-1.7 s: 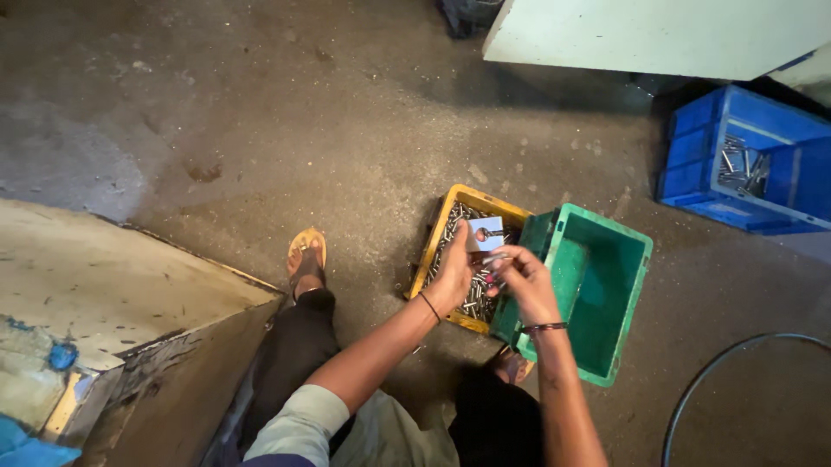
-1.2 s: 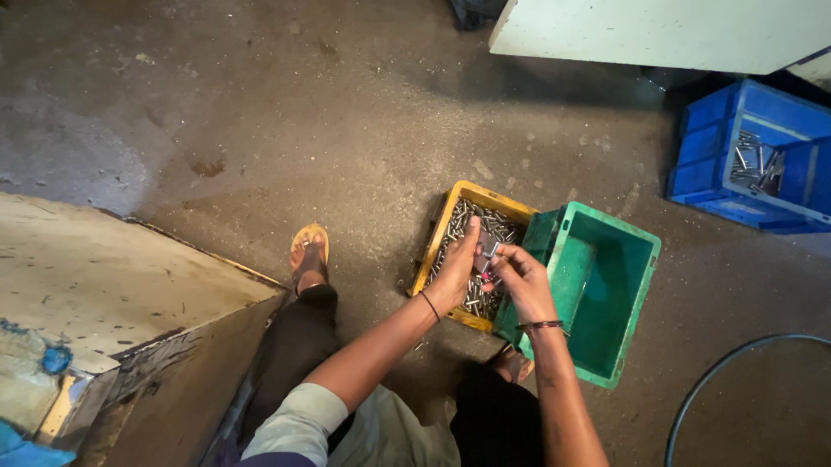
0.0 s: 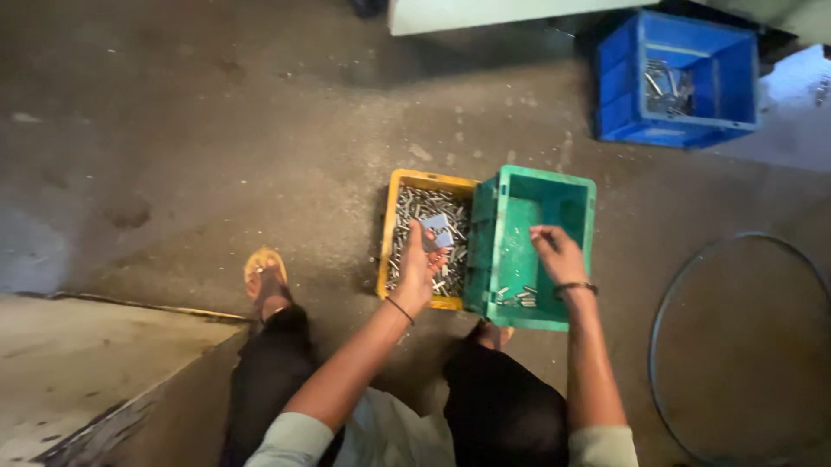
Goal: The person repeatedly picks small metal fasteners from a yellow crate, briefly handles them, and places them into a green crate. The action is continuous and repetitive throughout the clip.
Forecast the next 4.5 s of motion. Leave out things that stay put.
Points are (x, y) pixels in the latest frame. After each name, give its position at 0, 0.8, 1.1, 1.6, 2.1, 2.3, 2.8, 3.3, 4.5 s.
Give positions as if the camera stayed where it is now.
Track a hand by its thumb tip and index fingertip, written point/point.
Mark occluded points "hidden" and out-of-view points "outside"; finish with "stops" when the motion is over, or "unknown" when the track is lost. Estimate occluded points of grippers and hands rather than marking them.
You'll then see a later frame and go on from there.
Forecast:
handful of steel pins: (523, 297) (523, 297) hidden hidden hidden hidden (526, 256) (581, 242) (491, 250)
left hand: (412, 223)/(428, 237) (419, 230)/(432, 247) (421, 232)/(434, 250) (423, 230)/(435, 249) (424, 230)/(436, 247) (423, 230)/(435, 248) (422, 231)/(435, 249) (421, 235)/(444, 246) (435, 235)/(447, 242)
right hand: (527, 241)/(532, 235) (488, 276)/(494, 261) (493, 274)/(492, 251) (482, 288)/(481, 270) (488, 295)/(480, 273) (492, 277)/(488, 265) (498, 282)/(492, 263) (544, 249)/(545, 244) (517, 223)/(499, 231)

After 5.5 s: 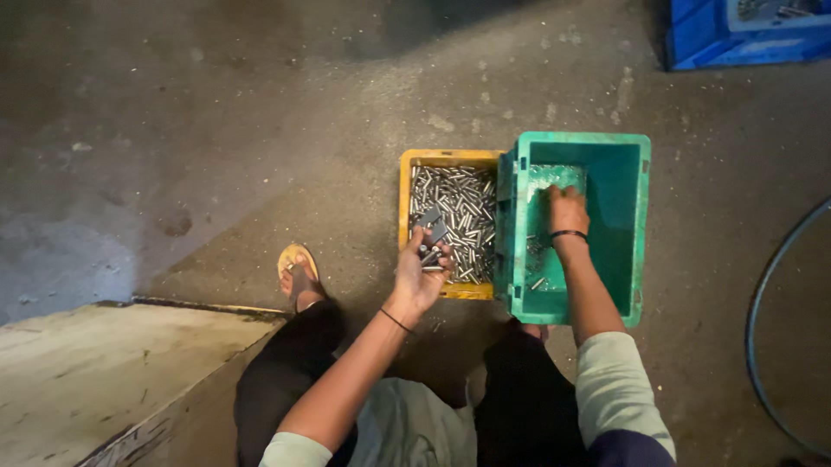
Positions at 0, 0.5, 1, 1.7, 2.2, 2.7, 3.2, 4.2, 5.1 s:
slotted metal gauge plate: (431, 226) (433, 226) (433, 223) (431, 222) (432, 220) (440, 220) (434, 210) (422, 207) (431, 238)
handful of steel pins: (431, 259) (433, 259) (434, 255) (437, 253) (437, 250) (430, 251) (431, 243) (418, 240) (417, 258)
small bunch of steel pins: (538, 282) hidden hidden hidden (558, 234) (413, 264) hidden hidden hidden
left hand: (416, 227)/(428, 235) (418, 228)/(430, 237) (416, 225)/(429, 232) (419, 227)/(431, 228) (425, 225)/(436, 224) (428, 221)/(438, 226) (414, 211)/(426, 220) (395, 196)/(414, 215) (404, 214)/(422, 241)
right hand: (555, 204)/(552, 192) (515, 250)/(521, 239) (525, 260)/(530, 251) (524, 265)/(528, 252) (551, 235)/(555, 224) (415, 271)/(408, 257) (471, 230)/(471, 227) (462, 237)/(462, 231) (457, 241)/(446, 232)

